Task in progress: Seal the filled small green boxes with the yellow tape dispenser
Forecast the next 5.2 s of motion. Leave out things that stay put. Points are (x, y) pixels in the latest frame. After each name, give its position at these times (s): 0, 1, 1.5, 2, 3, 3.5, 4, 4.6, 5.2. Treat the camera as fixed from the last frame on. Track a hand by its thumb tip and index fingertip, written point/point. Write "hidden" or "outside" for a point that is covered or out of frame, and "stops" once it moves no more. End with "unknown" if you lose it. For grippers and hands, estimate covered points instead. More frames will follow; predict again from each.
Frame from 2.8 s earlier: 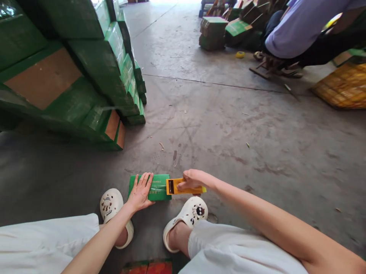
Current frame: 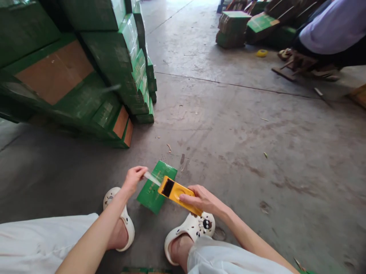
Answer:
yellow tape dispenser: (179, 195) (184, 200) (171, 192) hidden hidden (156, 181) (168, 197) (156, 185) (150, 178)
small green cardboard box: (156, 186) (158, 186) (152, 181) (151, 180) (149, 179) (140, 171) (140, 170) (135, 167) (131, 165)
left hand: (150, 169)/(148, 171) (149, 175)/(146, 166) (155, 191)/(149, 168) (152, 192)/(146, 167) (144, 184)/(140, 165) (143, 188)/(134, 168) (145, 184)/(133, 166) (131, 172)/(122, 157) (135, 180)/(123, 162)
right hand: (179, 197)/(188, 203) (180, 199)/(191, 206) (167, 190)/(179, 197) unknown

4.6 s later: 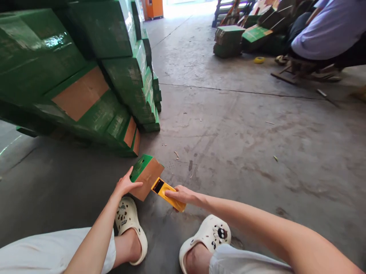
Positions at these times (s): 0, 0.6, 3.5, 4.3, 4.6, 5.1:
yellow tape dispenser: (168, 194) (161, 187) (186, 192) (158, 188) (133, 185) (130, 238)
small green cardboard box: (145, 177) (142, 175) (163, 181) (15, 149) hidden outside
left hand: (141, 182)/(132, 167) (145, 189)/(134, 171) (163, 196)/(154, 176) outside unknown
right hand: (166, 193)/(173, 202) (157, 186)/(164, 194) (178, 189)/(182, 194) unknown

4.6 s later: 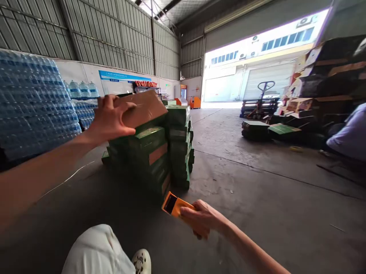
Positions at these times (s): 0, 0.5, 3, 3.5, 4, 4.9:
yellow tape dispenser: (182, 211) (177, 241) hidden (178, 227) (179, 229) (175, 219)
small green cardboard box: (139, 113) (139, 122) hidden hidden hidden (152, 134)
left hand: (133, 127)/(132, 104) (149, 137)/(150, 124) unknown
right hand: (181, 209)/(190, 223) (181, 245)/(196, 256) unknown

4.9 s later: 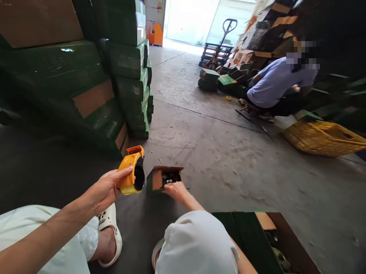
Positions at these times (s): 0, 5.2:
yellow tape dispenser: (132, 171) (144, 173)
small green cardboard box: (165, 183) (132, 183)
left hand: (132, 170)/(135, 169) (125, 177)/(119, 164)
right hand: (166, 191)/(168, 191) (138, 182)/(141, 184)

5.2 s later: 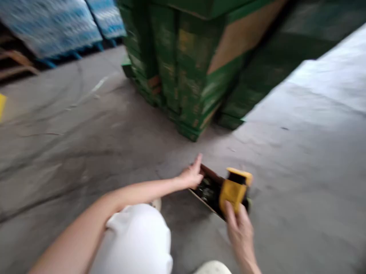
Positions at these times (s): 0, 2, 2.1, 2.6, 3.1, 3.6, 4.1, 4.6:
yellow tape dispenser: (234, 192) hidden (251, 221) (239, 200) (235, 195) (236, 193) (240, 192) (268, 204)
small green cardboard box: (210, 192) (208, 200) (209, 202) (206, 198) (204, 194) (204, 194) (205, 196) (211, 200)
left hand: (205, 179)/(200, 156) (199, 188)/(195, 176) (197, 187)/(194, 175) (197, 186)/(195, 175) (198, 185)/(196, 175) (197, 185)/(195, 175) (206, 209)/(214, 189) (199, 210)/(220, 191)

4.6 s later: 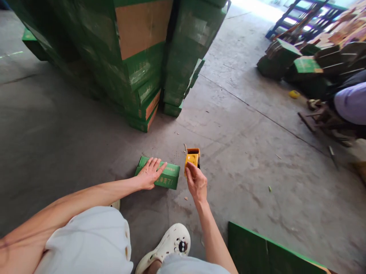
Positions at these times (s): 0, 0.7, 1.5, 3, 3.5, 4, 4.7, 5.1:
yellow tape dispenser: (192, 161) (176, 170) (166, 175) (161, 178) (158, 178) (156, 181) stops
small green cardboard box: (158, 174) (151, 179) (149, 177) (151, 180) (146, 178) stops
left hand: (152, 185)/(166, 164) (145, 191)/(157, 176) (149, 188)/(156, 175) (144, 178)/(151, 175) (148, 163)/(147, 165) (130, 157)/(129, 158) (113, 153)/(112, 156) (127, 160)/(125, 163)
right hand: (187, 168)/(185, 162) (165, 183)/(165, 173) (159, 187)/(168, 185) (161, 177)/(165, 184) (157, 177)/(162, 184) (156, 178)/(167, 186) (159, 179)/(172, 186) (160, 176)/(168, 187)

